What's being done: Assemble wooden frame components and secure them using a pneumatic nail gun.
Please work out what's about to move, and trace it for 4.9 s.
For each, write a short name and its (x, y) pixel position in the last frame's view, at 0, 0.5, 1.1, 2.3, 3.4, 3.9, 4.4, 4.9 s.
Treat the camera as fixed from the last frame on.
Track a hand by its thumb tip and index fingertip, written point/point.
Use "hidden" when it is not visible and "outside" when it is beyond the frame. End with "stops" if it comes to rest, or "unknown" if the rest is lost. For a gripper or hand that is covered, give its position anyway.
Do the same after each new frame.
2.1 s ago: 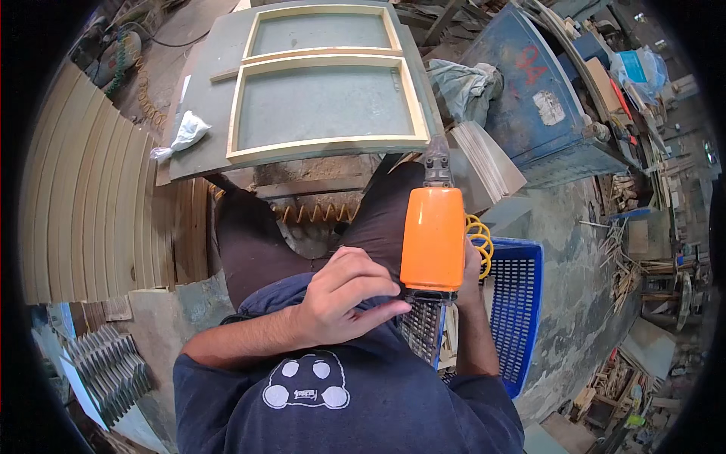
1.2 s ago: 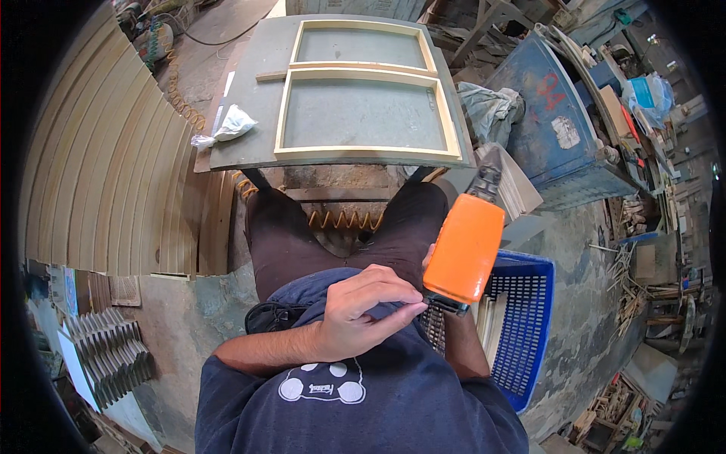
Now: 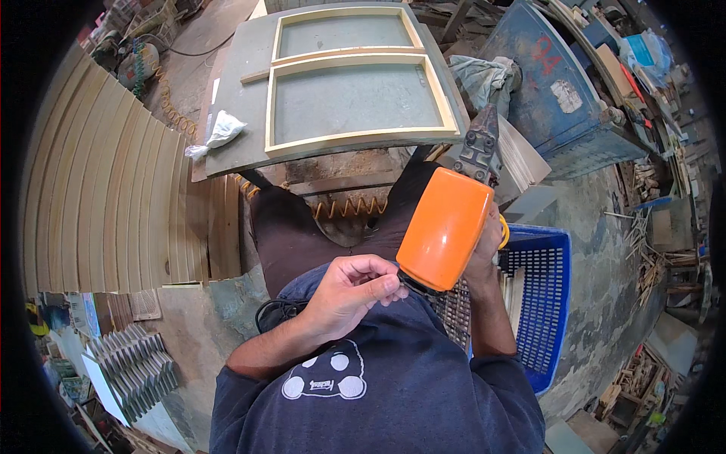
orange pneumatic nail gun: (449, 227) (407, 198) (385, 204) (409, 232) (388, 242) (404, 251) (393, 259) (393, 259)
left hand: (387, 279)/(398, 278) (374, 231)/(368, 221) (362, 212)/(357, 200) (268, 168)/(263, 154) (265, 159)/(263, 145) (265, 159)/(261, 146) (259, 169)/(257, 162) (278, 165)/(274, 156)
right hand: (438, 224)/(457, 208) (404, 242)/(415, 217) (382, 251)/(390, 234) (437, 261)/(415, 217) (385, 280)/(392, 230) (395, 283)/(418, 237) (293, 164)/(298, 143) (282, 145)/(292, 151)

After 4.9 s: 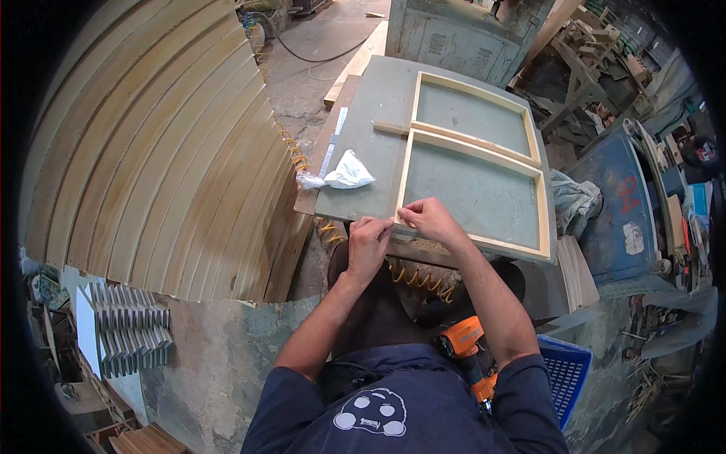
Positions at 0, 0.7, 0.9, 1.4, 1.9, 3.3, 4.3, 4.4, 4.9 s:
orange pneumatic nail gun: (473, 352) (473, 352) (473, 352) (473, 352) (473, 352) (473, 352) (480, 342) (481, 341) (457, 306)
left hand: (392, 228)/(392, 218) (393, 228)/(394, 220) (395, 227)/(396, 220) (392, 223)/(392, 215) (395, 223)/(400, 198) (395, 222)/(397, 206) (395, 218)/(403, 208) (394, 217)/(404, 206) (400, 222)/(410, 212)
right hand: (400, 209)/(404, 216) (399, 213)/(403, 217) (398, 212)/(402, 214) (397, 208)/(406, 207) (396, 206)/(409, 208) (405, 203)/(407, 212) (470, 379)/(500, 334) (474, 376)/(498, 330) (469, 341)/(469, 295)

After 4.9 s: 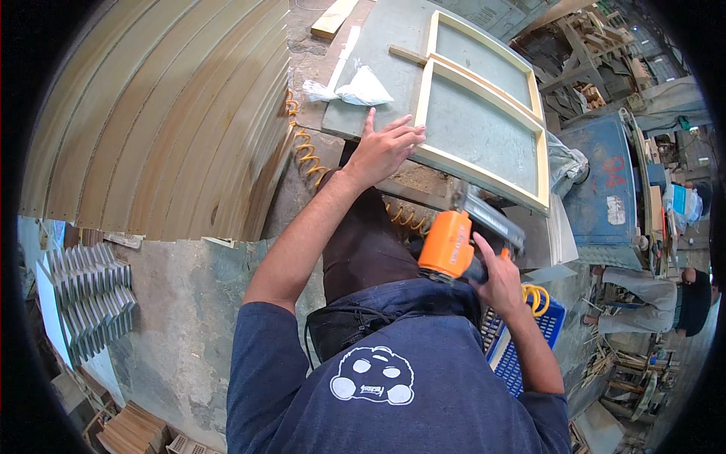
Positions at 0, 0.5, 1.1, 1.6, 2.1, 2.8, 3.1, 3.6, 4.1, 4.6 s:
orange pneumatic nail gun: (467, 244) (434, 210) (430, 210) (429, 210) (429, 210) (433, 214) (433, 209) (433, 208) (432, 212) (461, 249)
right hand: (471, 282)/(478, 234) (449, 246)/(441, 200) (445, 244)/(437, 200) (446, 242)/(436, 199) (444, 243)/(437, 201) (449, 250)/(442, 205) (448, 246)/(442, 201) (449, 244)/(442, 199) (448, 243)/(441, 201) (468, 284)/(472, 235)

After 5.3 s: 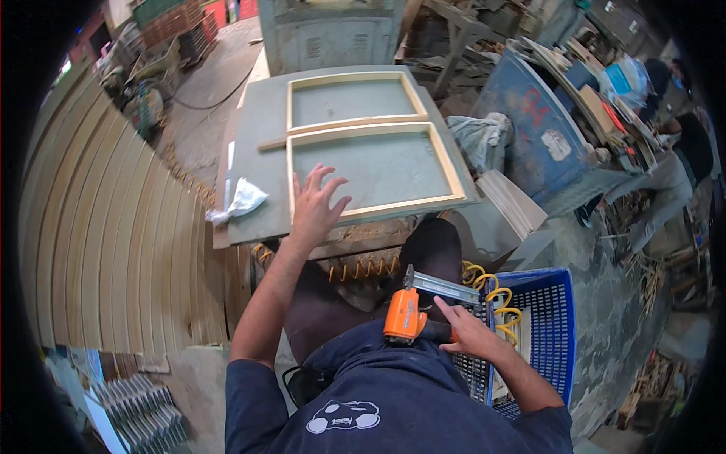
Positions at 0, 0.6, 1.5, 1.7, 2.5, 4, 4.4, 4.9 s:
rectangular light wooden frame: (372, 171) (372, 170) (365, 118) (348, 138) (362, 172) (376, 171) stops
left hand: (346, 199)/(342, 181) (354, 152)/(351, 128) (312, 136)/(288, 121) (333, 201)/(314, 185) (414, 228)/(382, 223) (290, 232)/(291, 221) stops
right hand: (441, 348)/(438, 296) (362, 224)/(360, 220) (409, 159)/(422, 145) (412, 120)/(408, 107) (376, 131)/(370, 130) (462, 205)/(459, 191) (464, 204)/(458, 190) (461, 196)/(454, 183)

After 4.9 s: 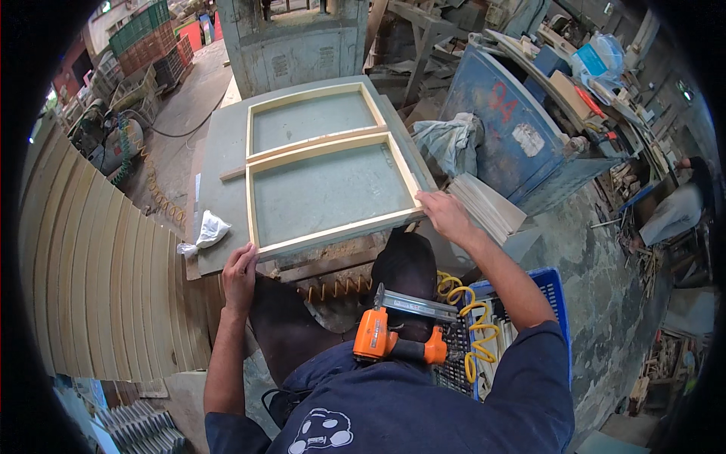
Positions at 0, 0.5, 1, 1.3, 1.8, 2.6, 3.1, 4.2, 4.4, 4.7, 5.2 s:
orange pneumatic nail gun: (397, 333) (397, 333) (397, 333) (397, 333) (397, 333) (397, 333) (397, 333) (397, 333) (397, 333) (397, 328) (422, 323)
left hand: (253, 256)/(254, 247) (255, 264)/(254, 255) (241, 270)/(242, 260) (247, 261)/(247, 251) (241, 261)/(242, 252) (394, 225)/(396, 210) (402, 218)/(401, 212) (415, 216)/(412, 203) (411, 218)/(411, 204) (413, 216)/(415, 201) (417, 218)/(421, 204)
right hand: (427, 207)/(419, 194) (393, 151)/(393, 138) (385, 156)/(384, 154) (391, 159)/(390, 156) (412, 224)/(414, 212) (418, 217)/(416, 211) (413, 217)/(408, 208) (423, 215)/(421, 208) (427, 231)/(426, 222) (404, 358)/(396, 313) (445, 349)/(424, 304)

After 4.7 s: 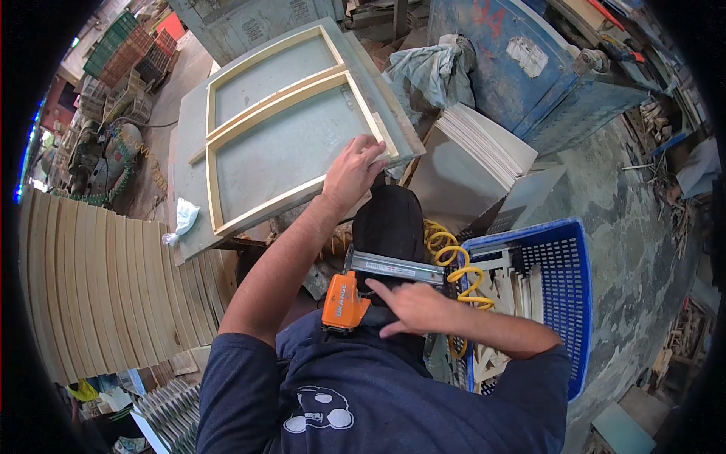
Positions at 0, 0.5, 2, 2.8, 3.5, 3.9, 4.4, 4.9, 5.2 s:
orange pneumatic nail gun: (371, 296) (400, 290) (438, 200) stops
right hand: (382, 330)/(372, 279) (433, 319)/(401, 268) (473, 211)/(439, 187) stops

